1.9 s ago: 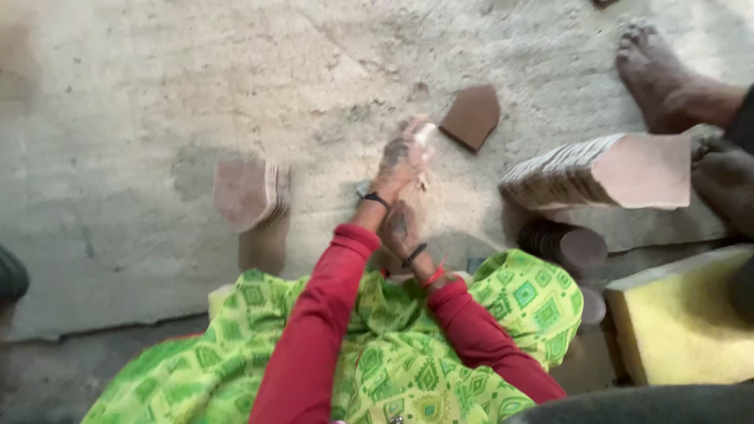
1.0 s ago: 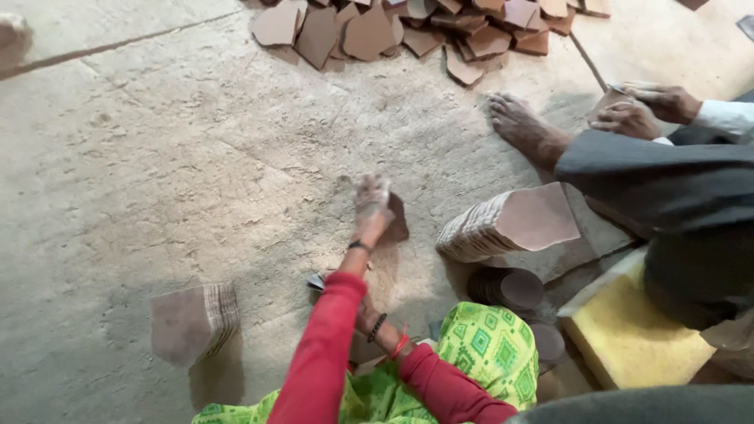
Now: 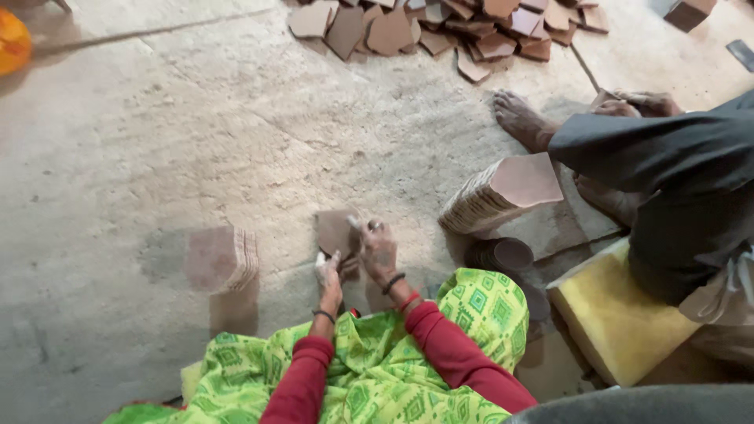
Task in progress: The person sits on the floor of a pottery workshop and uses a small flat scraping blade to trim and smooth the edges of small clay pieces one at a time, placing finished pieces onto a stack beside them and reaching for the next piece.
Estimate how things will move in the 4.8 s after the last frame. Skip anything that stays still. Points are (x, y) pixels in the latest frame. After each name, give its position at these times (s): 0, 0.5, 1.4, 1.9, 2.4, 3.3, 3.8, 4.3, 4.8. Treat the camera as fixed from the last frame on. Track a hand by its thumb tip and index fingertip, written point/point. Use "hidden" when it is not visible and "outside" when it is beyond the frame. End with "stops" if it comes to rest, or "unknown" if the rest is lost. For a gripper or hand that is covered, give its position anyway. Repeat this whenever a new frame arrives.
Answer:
flat brown shield-shaped clay piece: (337, 232) (348, 234) (340, 243) (341, 244) (348, 236) (360, 231) stops
small flat metal scraping blade: (356, 236) (347, 249) (333, 220) (336, 225) (342, 233) (355, 247) (361, 243) (363, 242) (365, 239)
left hand: (339, 240)/(339, 235) (338, 248)/(345, 245) (334, 249)/(340, 248) (334, 249)/(341, 252) (338, 251)/(343, 250) (348, 247)/(352, 252) (347, 242)/(347, 248) (348, 243)/(350, 248) (351, 246)/(357, 249)
right hand: (362, 235)/(356, 220) (350, 277)/(351, 248) (342, 252)/(338, 225) (345, 250)/(341, 226) (352, 251)/(345, 225) (363, 254)/(360, 237) (369, 252)/(365, 235) (371, 248)/(366, 231) (374, 244)/(370, 233)

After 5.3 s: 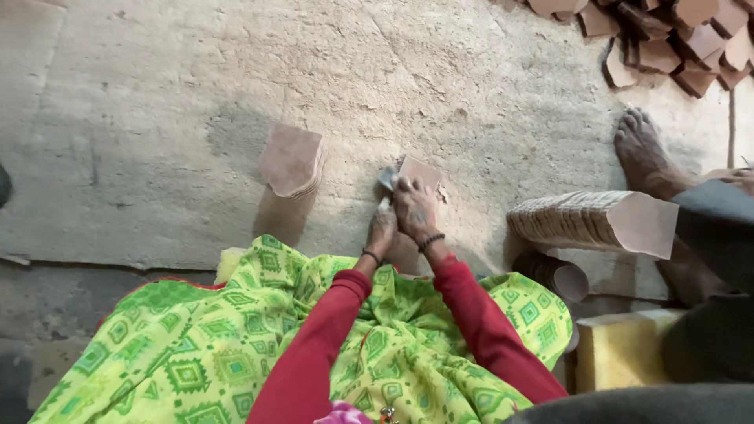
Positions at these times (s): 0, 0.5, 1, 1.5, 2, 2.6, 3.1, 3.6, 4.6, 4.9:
small flat metal scraping blade: (390, 180) (402, 167) (411, 159) (407, 156) (409, 155) (411, 182) (423, 184) (426, 189) (397, 173) (405, 166)
left hand: (395, 192)/(395, 185) (404, 191)/(400, 193) (409, 186)/(403, 188) (408, 188)/(400, 180) (405, 196)/(405, 200) (404, 199)/(403, 201) (403, 197)/(398, 196) (403, 199)/(402, 198) (400, 198)/(397, 194) (405, 202)/(403, 203)
right hand: (401, 195)/(399, 185) (403, 191)/(405, 171) (411, 176)/(410, 172) (409, 178)/(404, 162) (414, 184)/(411, 168) (417, 196)/(415, 176) (428, 200)/(424, 188) (432, 203)/(429, 192) (408, 194)/(403, 180) (411, 184)/(408, 164)

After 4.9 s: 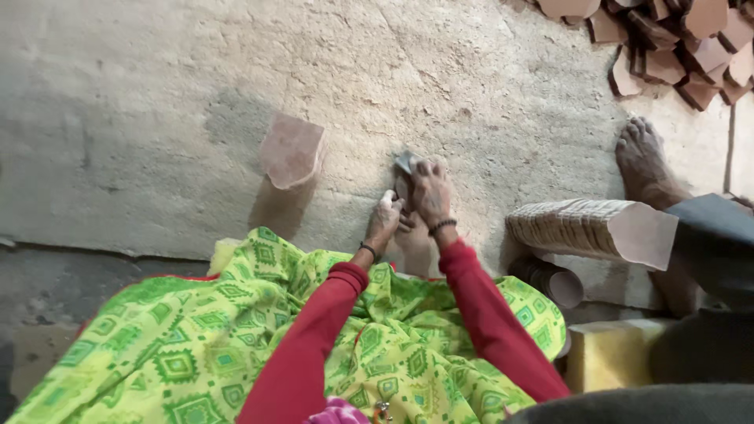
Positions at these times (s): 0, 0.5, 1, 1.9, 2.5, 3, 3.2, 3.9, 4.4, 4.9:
flat brown shield-shaped clay piece: (410, 186) (412, 180) (414, 183) (420, 178) (415, 181) (418, 196) (422, 200) (394, 186) (398, 193) (398, 193)
small flat metal scraping blade: (405, 164) (402, 163) (405, 168) (410, 188) (425, 176) (464, 190) (462, 190) (444, 184) (412, 163) (411, 168)
left hand: (403, 199)/(401, 201) (403, 197)/(402, 198) (402, 198)/(401, 200) (402, 199)/(401, 199) (400, 196)/(399, 199) (405, 195)/(402, 185) (422, 199)/(416, 166) (387, 191)/(381, 179) (397, 206)/(390, 197) (395, 205)/(392, 196)
right hand: (411, 182)/(408, 161) (405, 178)/(405, 165) (412, 184)/(410, 162) (415, 204)/(422, 173) (435, 191)/(433, 171) (472, 180)/(462, 180) (466, 180)/(457, 181) (438, 188)/(439, 179) (418, 193)/(415, 176) (420, 191)/(417, 172)

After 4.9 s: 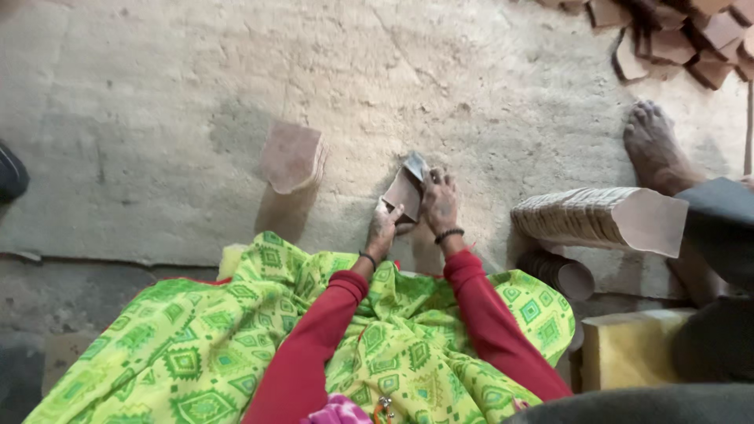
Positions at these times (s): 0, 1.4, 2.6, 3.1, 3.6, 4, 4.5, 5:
flat brown shield-shaped clay piece: (404, 192) (416, 187) (411, 189) (410, 188) (407, 190) (425, 180) stops
small flat metal scraping blade: (416, 166) (416, 194) (435, 173) (432, 171) (407, 161) (393, 173) (399, 184) (402, 191)
left hand: (402, 204)/(399, 195) (408, 203)/(404, 193) (408, 201)/(401, 189) (410, 198)/(403, 186) (425, 203)/(407, 184) (410, 198)/(400, 183) (414, 201)/(395, 182) (416, 204)/(406, 187)
right hand: (426, 189)/(422, 170) (424, 203)/(424, 184) (430, 197)/(432, 190) (426, 193)/(429, 181) (413, 187)/(411, 180) (403, 187)/(403, 171) (415, 189)/(410, 172) (414, 197)/(415, 177)

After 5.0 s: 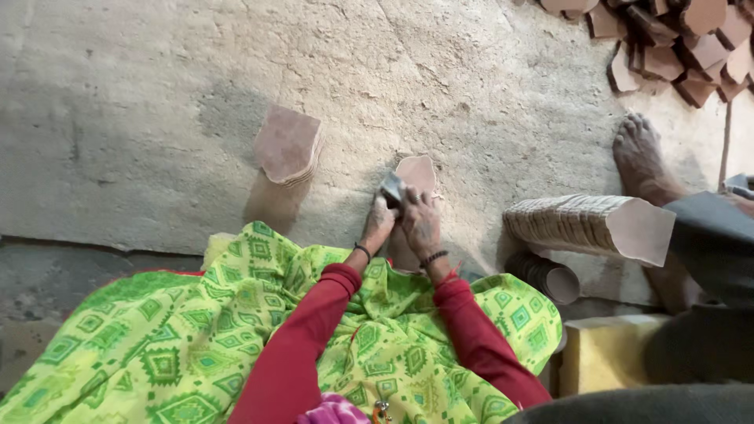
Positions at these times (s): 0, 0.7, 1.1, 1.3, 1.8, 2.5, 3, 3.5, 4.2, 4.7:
flat brown shield-shaped clay piece: (413, 178) (403, 182) (411, 177) (406, 180) (401, 179) (411, 176) (399, 185) (394, 185) (382, 200) (392, 191)
small flat metal scraping blade: (394, 187) (419, 157) (400, 192) (426, 158) (409, 148) (437, 178) (436, 171) (401, 168) (393, 190) (409, 182)
left hand: (406, 201)/(397, 184) (387, 184)/(394, 181) (387, 181)/(391, 180) (384, 186)/(394, 184) (386, 184)/(390, 184) (402, 186)/(400, 186) (395, 190)/(395, 177) (402, 187)/(402, 182) (395, 198)/(392, 196) (395, 193)/(397, 187)
right hand: (405, 195)/(407, 174) (421, 183)/(420, 166) (411, 207)/(411, 190) (423, 184)/(421, 176) (408, 182)/(407, 170) (441, 184)/(441, 172) (430, 198)/(431, 175) (407, 194)/(401, 169) (409, 209)/(404, 180) (411, 208)/(409, 179)

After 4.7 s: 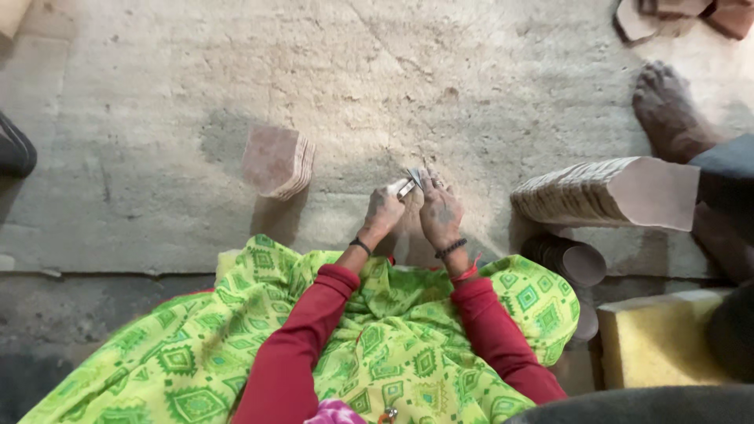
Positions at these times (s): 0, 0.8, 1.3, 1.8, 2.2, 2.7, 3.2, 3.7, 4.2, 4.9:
flat brown shield-shaped clay piece: (404, 188) (394, 192) (383, 195) (384, 202) stops
small flat metal scraping blade: (416, 177) (409, 173) (404, 173) (405, 182) (401, 176) (400, 185) (396, 190) (423, 175) (416, 181) (411, 167)
left hand: (407, 190)/(409, 183) (396, 197)/(402, 184) (385, 207)/(389, 193) (388, 209)/(393, 196) (386, 208)/(391, 196) (383, 210)/(391, 196) (383, 213)/(387, 201) stops
right hand: (422, 202)/(416, 174) (419, 195)/(413, 175) (412, 197)/(405, 180) (415, 203)/(407, 182) (413, 198)/(403, 179) (419, 194)/(412, 168) (416, 206)/(409, 178) (425, 183)/(422, 191) (416, 187)/(416, 193) (406, 180)/(410, 191)

